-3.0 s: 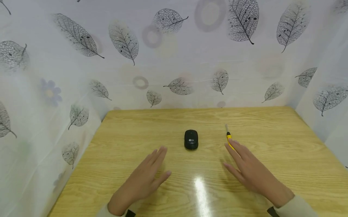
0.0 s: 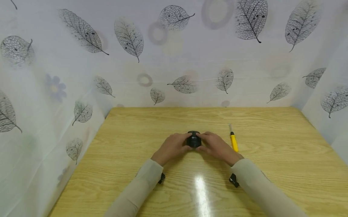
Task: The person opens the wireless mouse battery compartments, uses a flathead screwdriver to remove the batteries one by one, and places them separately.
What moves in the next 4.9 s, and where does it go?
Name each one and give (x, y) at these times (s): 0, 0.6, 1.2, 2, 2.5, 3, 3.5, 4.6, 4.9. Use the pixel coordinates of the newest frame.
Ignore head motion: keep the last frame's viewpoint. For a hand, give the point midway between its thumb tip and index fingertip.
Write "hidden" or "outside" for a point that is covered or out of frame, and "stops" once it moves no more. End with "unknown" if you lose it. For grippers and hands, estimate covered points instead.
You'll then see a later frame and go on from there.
left hand: (192, 142) (194, 141) (192, 139) (192, 134) (191, 133) (191, 133) (192, 133) (190, 130) (191, 131)
right hand: (197, 141) (196, 140) (197, 137) (196, 134) stops

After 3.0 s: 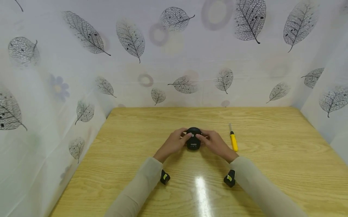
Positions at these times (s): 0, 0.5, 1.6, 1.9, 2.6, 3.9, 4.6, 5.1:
black battery cover: hidden hidden hidden hidden hidden (194, 130) (194, 126) (199, 122)
right hand: (196, 132) (195, 132) (195, 133) (194, 133) (195, 133) (195, 132) (196, 129) (200, 125)

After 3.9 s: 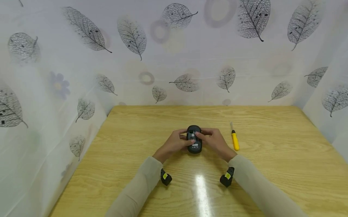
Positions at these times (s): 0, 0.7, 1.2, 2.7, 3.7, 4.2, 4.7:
black battery cover: (196, 128) (196, 125) (201, 121) (205, 127) stops
right hand: (196, 131) (198, 128) (202, 124) (207, 130) (208, 131) (209, 129) (214, 126)

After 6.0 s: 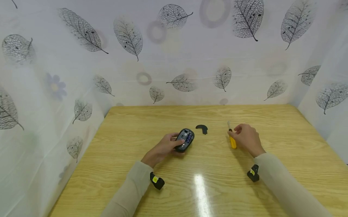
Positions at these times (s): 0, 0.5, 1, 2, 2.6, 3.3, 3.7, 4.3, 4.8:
yellow-handled flathead screwdriver: (232, 137) (232, 136) (232, 136) (233, 131) (234, 125) (229, 125) (224, 125) (215, 128) (213, 128)
right hand: (232, 132) (232, 138) (232, 141) (235, 136) (237, 129) (233, 126) (228, 125) (218, 128) (214, 129)

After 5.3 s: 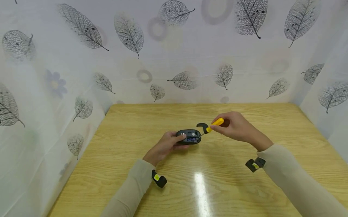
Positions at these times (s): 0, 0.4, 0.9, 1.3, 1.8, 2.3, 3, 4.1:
right hand: (211, 129) (208, 129) (215, 126) (219, 127) (219, 127) (210, 128) (208, 131) (220, 129)

